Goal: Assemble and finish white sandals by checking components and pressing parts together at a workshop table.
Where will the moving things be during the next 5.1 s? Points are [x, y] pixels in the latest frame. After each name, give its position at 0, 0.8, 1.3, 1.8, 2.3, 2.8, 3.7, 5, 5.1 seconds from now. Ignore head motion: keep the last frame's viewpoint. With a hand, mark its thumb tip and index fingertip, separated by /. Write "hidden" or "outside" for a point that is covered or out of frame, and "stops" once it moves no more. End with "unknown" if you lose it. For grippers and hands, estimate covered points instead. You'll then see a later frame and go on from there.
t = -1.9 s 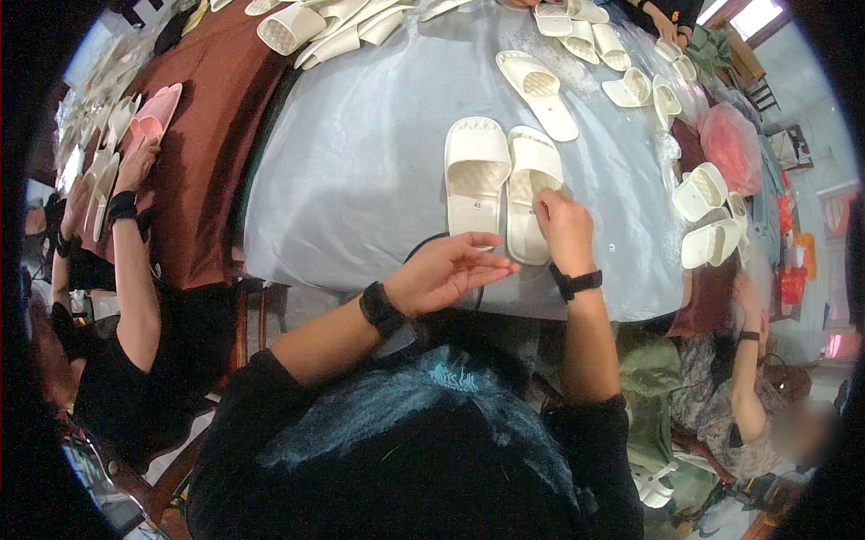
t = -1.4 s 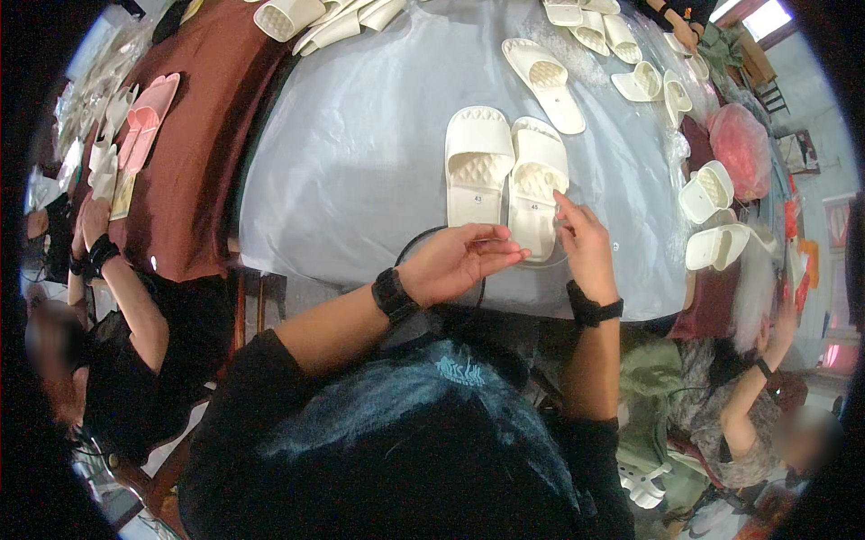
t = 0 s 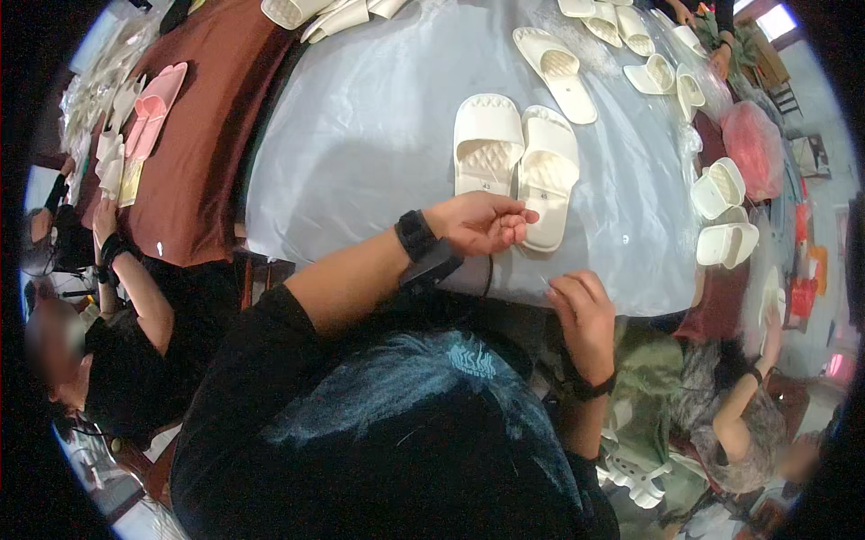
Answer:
left hand: [523, 204]/[533, 217] [519, 179]/[527, 201] [485, 160]/[485, 162] [466, 121]/[447, 126] [472, 88]/[472, 85] [541, 98]/[544, 99] [555, 96]/[553, 95] [541, 109]/[542, 108] [541, 108]/[541, 108]
right hand: [550, 296]/[559, 282] [551, 248]/[555, 241] [545, 203]/[543, 193] [544, 183]/[539, 160] [541, 169]/[540, 153] [537, 169]/[539, 160] [566, 173]/[566, 155] [565, 107]/[563, 108] [569, 108]/[565, 107]

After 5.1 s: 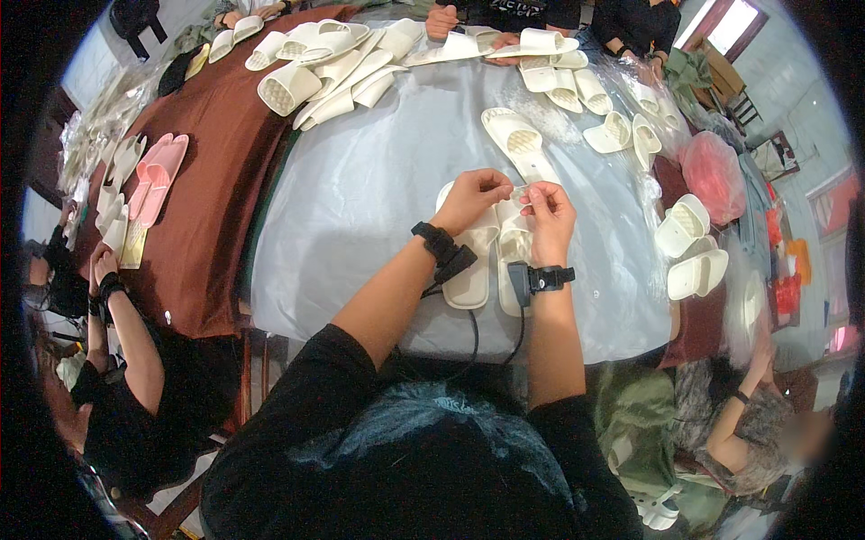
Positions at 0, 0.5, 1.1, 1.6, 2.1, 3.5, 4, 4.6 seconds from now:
white slide sandal: [469, 251] [469, 251] [469, 251] [469, 251] [469, 251] [521, 223] [702, 239] [668, 226]
white slide sandal: [514, 243] [514, 243] [514, 243] [514, 243] [514, 243] [569, 234] [744, 252] [699, 223]
left hand: [509, 191]/[509, 190] [513, 195]/[513, 194] [511, 196]/[511, 196] [512, 196]/[510, 196] [512, 192]/[511, 192] [369, 211]/[374, 200] [342, 207]/[344, 194] [295, 91]/[303, 100]
right hand: [533, 188]/[530, 188] [531, 190]/[528, 190] [522, 194]/[521, 197] [520, 194]/[519, 198] [520, 194]/[520, 195] [515, 244]/[539, 215] [721, 239]/[725, 233] [637, 303]/[645, 288]

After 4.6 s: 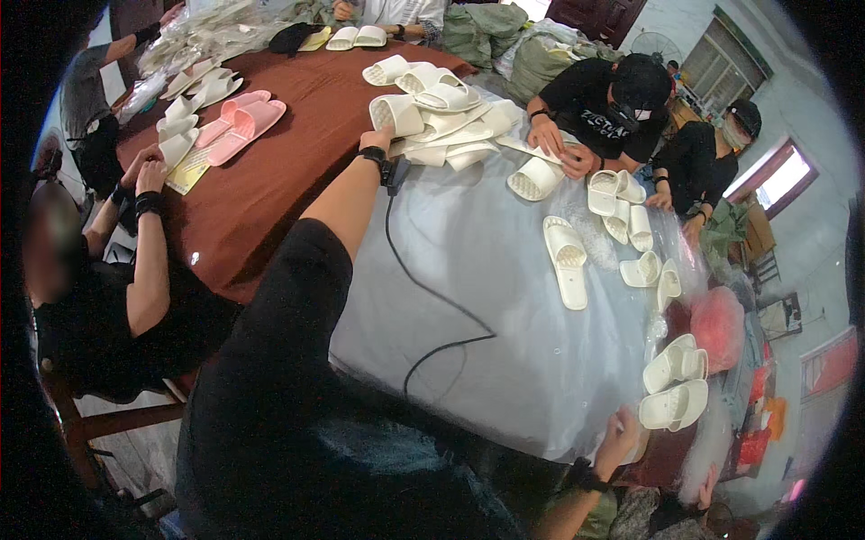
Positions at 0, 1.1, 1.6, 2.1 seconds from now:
white slide sandal: [397, 115] [526, 188] [544, 325] [537, 323]
white slide sandal: hidden [413, 247] [474, 357] [470, 357]
left hand: [389, 121]/[390, 132] [392, 131]/[418, 139] [506, 273]/[509, 245] [445, 365]/[483, 320]
right hand: [614, 418]/[625, 407] [551, 366]/[569, 344] [588, 389]/[577, 375] [562, 362]/[575, 341]

